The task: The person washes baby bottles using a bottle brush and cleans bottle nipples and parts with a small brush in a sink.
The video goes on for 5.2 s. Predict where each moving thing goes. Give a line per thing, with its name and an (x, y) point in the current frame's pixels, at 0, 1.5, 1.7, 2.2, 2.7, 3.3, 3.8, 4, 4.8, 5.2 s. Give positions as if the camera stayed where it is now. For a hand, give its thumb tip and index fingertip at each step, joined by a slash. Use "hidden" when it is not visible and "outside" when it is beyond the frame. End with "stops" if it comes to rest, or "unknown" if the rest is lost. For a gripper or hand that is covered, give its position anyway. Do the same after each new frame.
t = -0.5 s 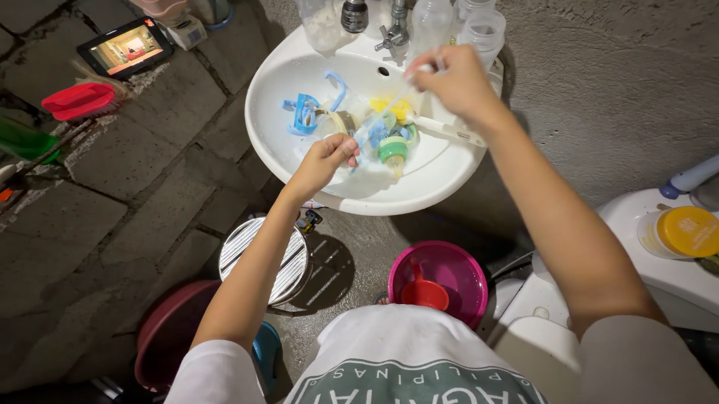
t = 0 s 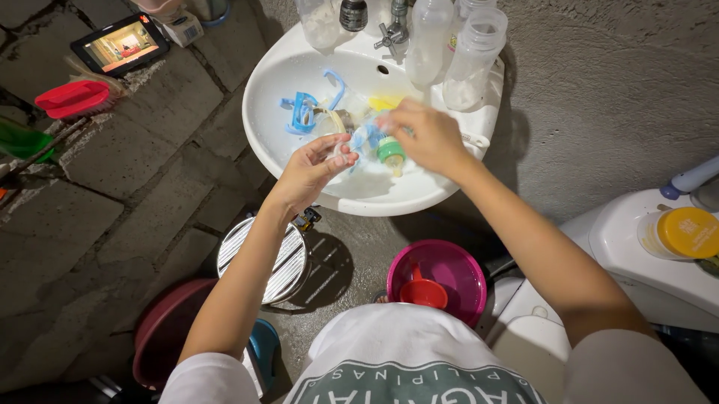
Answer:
clear silicone bottle nipple: (344, 151) (334, 141) (338, 136) (347, 141) (347, 139) (348, 142) (340, 135) stops
small white nipple brush: (376, 126) (353, 143) (354, 139) (357, 137) (358, 133) (362, 138) (349, 128) (353, 132) hidden hidden
left hand: (343, 159)/(348, 137) (332, 142)/(342, 131) (335, 142)/(343, 120) (339, 134)/(353, 127) (338, 135)/(352, 122) (334, 136)/(355, 127) (337, 136)/(341, 116) (335, 138)/(343, 120) (320, 132)/(338, 119) (328, 138)/(337, 124)
right hand: (387, 127)/(382, 125) (371, 154)/(359, 146) (367, 151)/(355, 138) (367, 145)/(367, 142) (371, 137)/(362, 132) (368, 137)/(366, 137) (355, 129)/(355, 130) (361, 132)/(364, 135) (347, 143)/(339, 138) (342, 127)/(341, 125)

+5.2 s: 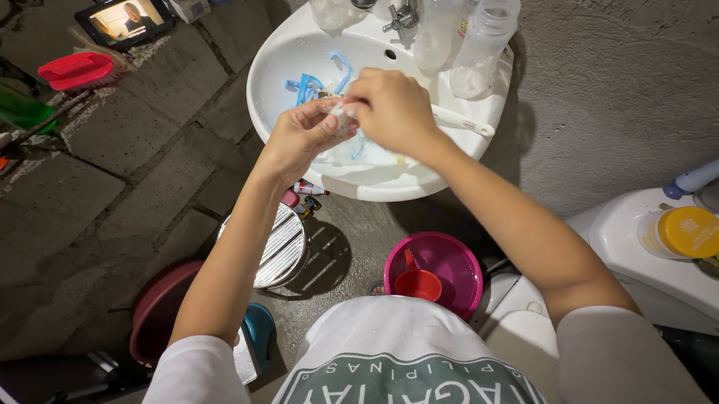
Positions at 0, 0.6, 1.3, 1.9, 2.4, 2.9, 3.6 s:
right hand: (351, 107)/(350, 105) (366, 115)/(362, 116) (358, 115)/(359, 117) (367, 107)/(365, 107) (364, 111)/(366, 113) (359, 116)/(363, 119) (351, 116)/(353, 112)

